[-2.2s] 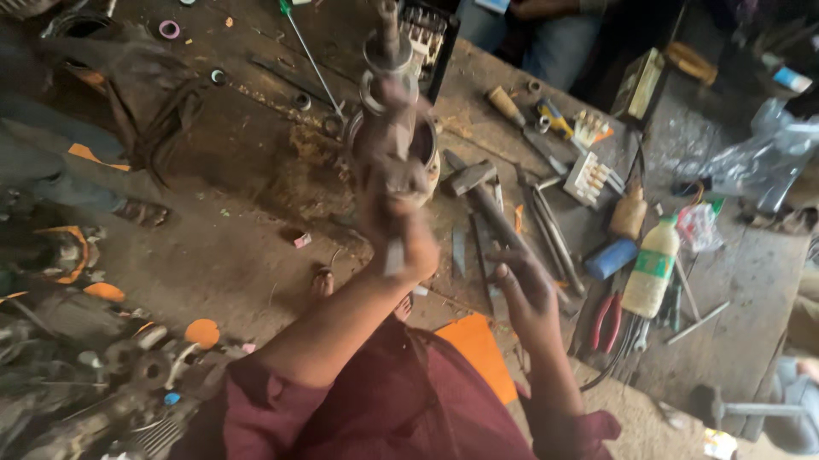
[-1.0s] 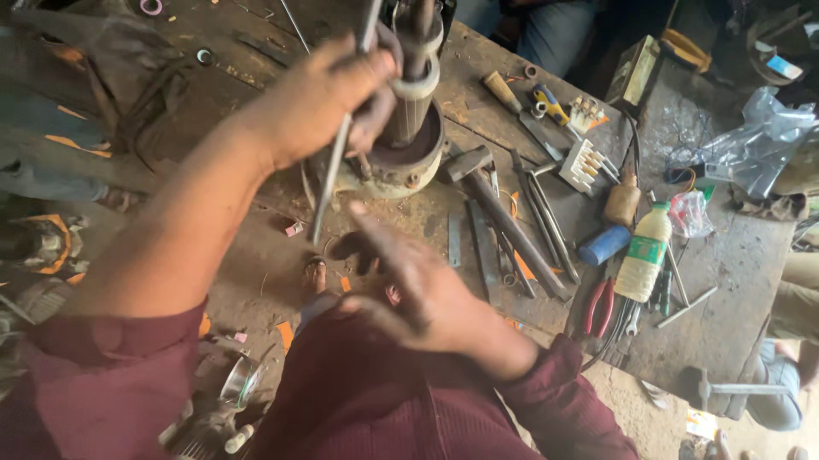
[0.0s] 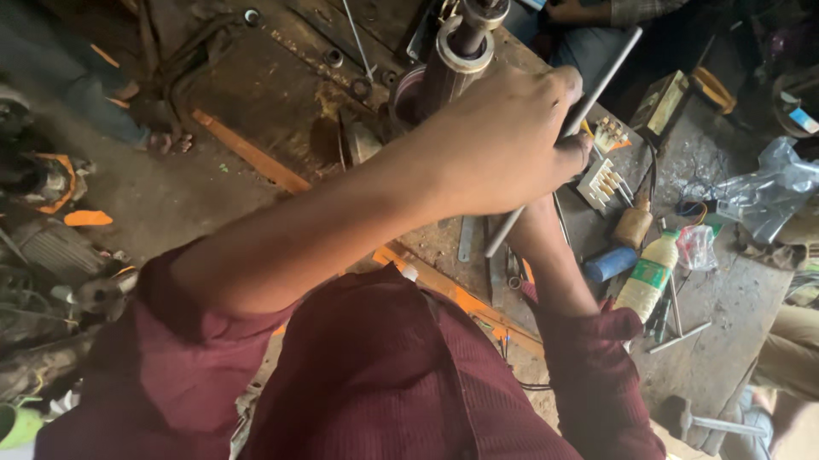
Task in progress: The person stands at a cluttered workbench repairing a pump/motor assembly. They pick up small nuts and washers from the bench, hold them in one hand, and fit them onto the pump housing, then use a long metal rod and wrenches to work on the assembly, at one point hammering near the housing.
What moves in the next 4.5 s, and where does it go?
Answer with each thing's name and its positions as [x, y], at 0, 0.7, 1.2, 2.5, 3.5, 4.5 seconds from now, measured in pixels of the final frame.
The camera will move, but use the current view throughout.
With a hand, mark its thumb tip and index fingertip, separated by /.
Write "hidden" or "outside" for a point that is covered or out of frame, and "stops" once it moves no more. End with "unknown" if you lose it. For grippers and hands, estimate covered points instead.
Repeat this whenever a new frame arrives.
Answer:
T-handle socket wrench: [569, 128] [544, 117] [590, 132] [523, 87] [511, 123] [548, 107]
left hand: [584, 142]/[558, 106] [572, 112]/[518, 53] [581, 143]/[581, 113] [515, 22]/[502, 102] [520, 158]/[547, 120] [602, 37]/[568, 77]
right hand: [479, 188]/[485, 150] [477, 160]/[470, 130] [471, 162]/[476, 136] [593, 131]/[587, 103] [589, 237]/[591, 237] [562, 188]/[565, 181]

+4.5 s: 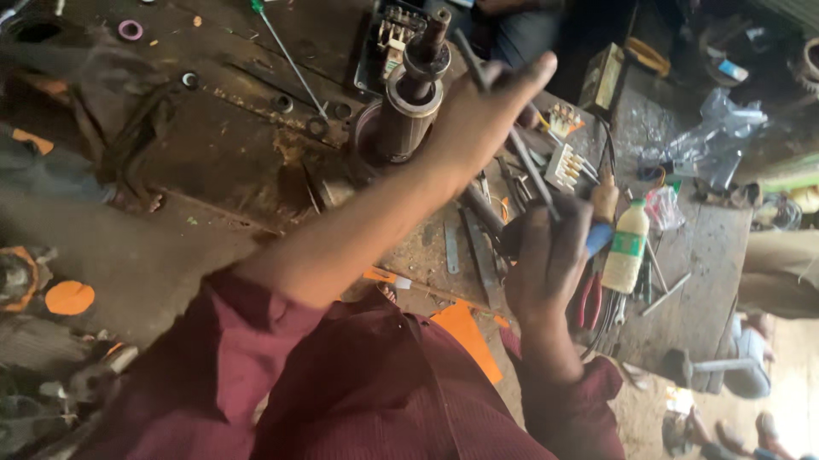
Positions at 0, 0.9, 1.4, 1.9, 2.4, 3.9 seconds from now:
T-handle socket wrench: [512, 134] [511, 90] [498, 150] [518, 167] [528, 165] [401, 167]
left hand: [548, 66]/[524, 102] [498, 169]/[477, 138] [462, 177]/[473, 153] [481, 182]/[488, 166] [509, 149]/[533, 117] [337, 222]/[328, 176]
right hand: [541, 205]/[541, 195] [601, 145]/[574, 91] [529, 96]/[522, 119] [554, 127]/[544, 144] [544, 180]/[541, 176] [424, 176]/[445, 160]

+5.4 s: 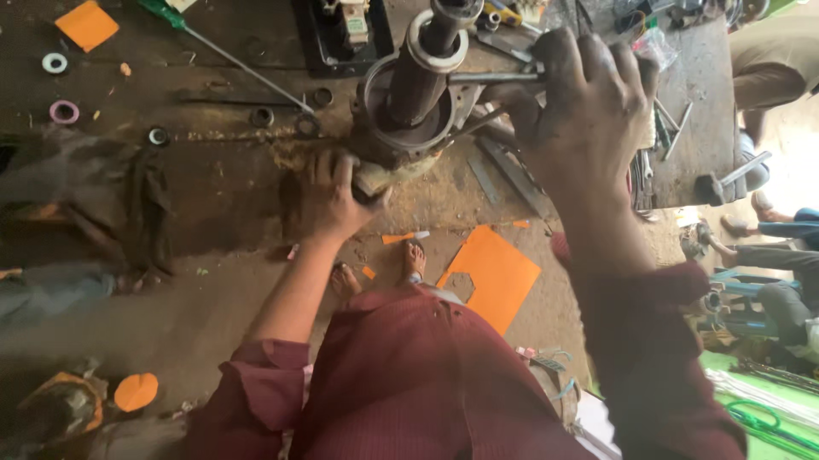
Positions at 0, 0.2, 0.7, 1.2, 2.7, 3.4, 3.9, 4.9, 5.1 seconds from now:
T-handle socket wrench: [500, 109] [501, 107] outside [576, 92] [519, 51] [524, 79] [523, 85] [516, 107] [540, 97]
pump housing with rotor shaft: [407, 109] [407, 109] [396, 102] [387, 111] stops
left hand: [390, 191]/[351, 155] [388, 178]/[325, 145] [365, 172]/[310, 122] [316, 149]/[309, 78] [471, 123]/[475, 107] [455, 132]/[471, 118] [459, 136]/[468, 124] [444, 141]/[462, 133] [448, 138]/[472, 125]
right hand: [499, 96]/[548, 69] [507, 91]/[538, 63] [707, 7]/[713, 7] [638, 50]/[642, 46] outside [603, 28]/[561, 11] [608, 28]/[547, 15] [558, 16]/[579, 64] [574, 32]/[598, 32]

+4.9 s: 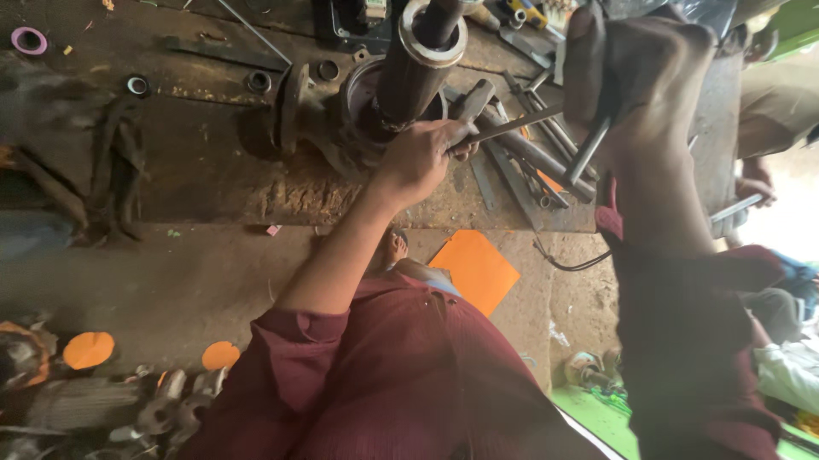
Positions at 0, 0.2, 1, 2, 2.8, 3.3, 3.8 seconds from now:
T-handle socket wrench: [531, 119] [555, 112] [573, 124] [530, 98] stops
dark greasy rag: [70, 141] [70, 141] [70, 141] [70, 141] [70, 141] [35, 115] [115, 137]
left hand: [450, 143]/[471, 138] [454, 140]/[482, 130] [302, 223]/[302, 214] [318, 255]/[313, 254] [219, 187]/[167, 171] [127, 109]/[110, 113] [111, 116]/[89, 101]
right hand: [597, 32]/[609, 88] [608, 51]/[631, 56] [650, 146]/[624, 154] [672, 157]/[680, 153] [495, 163]/[495, 153] [457, 186]/[459, 176] [468, 200]/[474, 189]

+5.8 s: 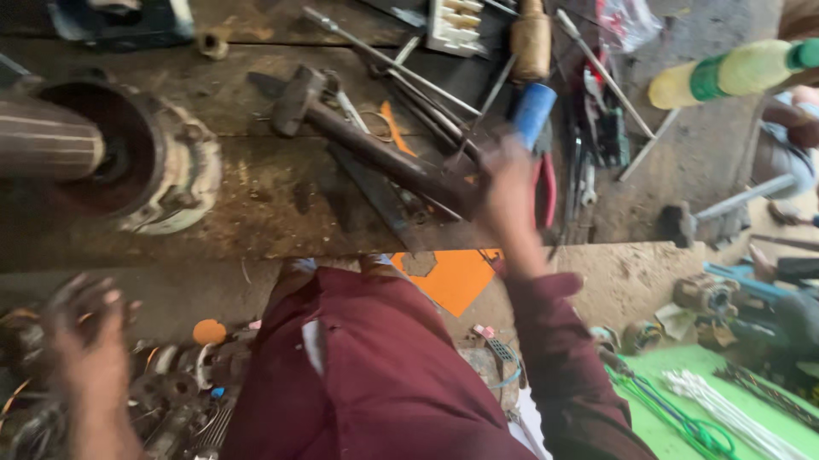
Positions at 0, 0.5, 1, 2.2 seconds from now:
hammer with dark handle: [369, 151] [440, 128] [542, 129] [542, 129]
left hand: [114, 299]/[84, 281] [110, 314]/[84, 298] [86, 288]/[64, 272] [22, 235]/outside
right hand: [484, 161]/[486, 129] [477, 181]/[488, 152] [477, 179]/[481, 146] [409, 166]/[406, 167]

